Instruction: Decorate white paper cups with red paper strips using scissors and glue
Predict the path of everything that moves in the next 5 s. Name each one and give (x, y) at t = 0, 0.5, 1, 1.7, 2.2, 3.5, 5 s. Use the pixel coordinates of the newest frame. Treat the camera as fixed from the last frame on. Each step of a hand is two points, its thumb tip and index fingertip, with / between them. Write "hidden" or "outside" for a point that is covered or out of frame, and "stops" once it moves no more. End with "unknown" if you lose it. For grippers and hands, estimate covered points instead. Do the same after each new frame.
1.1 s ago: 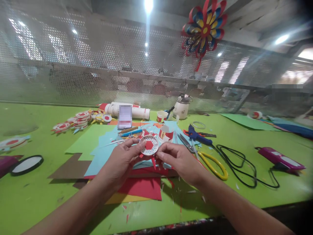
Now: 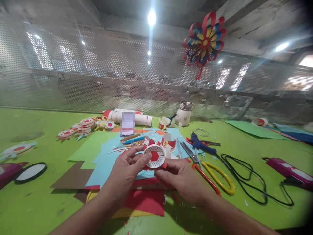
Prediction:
white paper cup base with red strips: (155, 157) (153, 156) (163, 171) (166, 178) (166, 176) (161, 166) (157, 166)
left hand: (152, 153)/(148, 150) (152, 151)/(147, 151) (161, 165)/(159, 163) (165, 173)/(164, 169) (165, 170)/(164, 169) (159, 171)/(158, 159) (162, 164)/(160, 158)
right hand: (155, 172)/(162, 179) (153, 175)/(161, 186) (169, 154)/(168, 159) (168, 157)/(171, 161) (168, 152)/(169, 158) (169, 174)/(167, 163) (165, 166)/(162, 162)

